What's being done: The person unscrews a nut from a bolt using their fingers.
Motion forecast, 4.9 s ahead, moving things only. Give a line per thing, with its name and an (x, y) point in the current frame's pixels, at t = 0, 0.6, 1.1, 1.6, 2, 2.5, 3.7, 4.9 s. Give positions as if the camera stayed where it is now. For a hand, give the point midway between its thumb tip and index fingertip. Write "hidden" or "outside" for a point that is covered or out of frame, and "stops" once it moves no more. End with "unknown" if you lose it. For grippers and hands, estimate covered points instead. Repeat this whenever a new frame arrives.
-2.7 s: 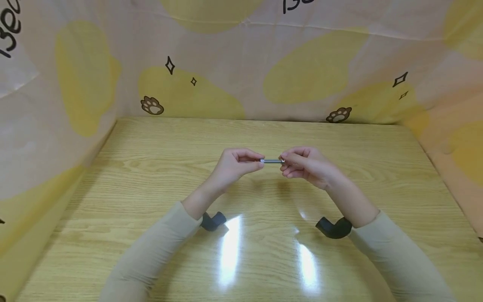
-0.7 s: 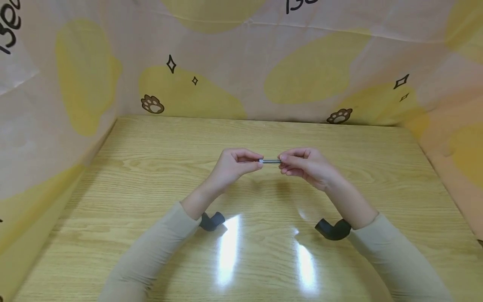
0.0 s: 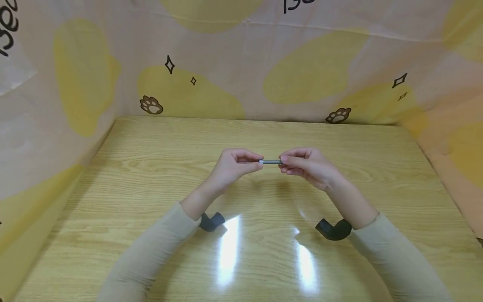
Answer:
silver metal bolt: (269, 162) (268, 161) (266, 162) (265, 162) (266, 162) (267, 162) (267, 168) (267, 173)
small metal nut: (282, 162) (282, 161) (283, 163) (286, 162) (293, 163) (297, 167) (295, 178) (287, 187)
left hand: (259, 162) (257, 161) (256, 162) (255, 161) (256, 162) (258, 164) (259, 169) (259, 175)
right hand: (279, 159) (278, 160) (281, 161) (286, 161) (291, 163) (295, 167) (291, 179) (282, 190)

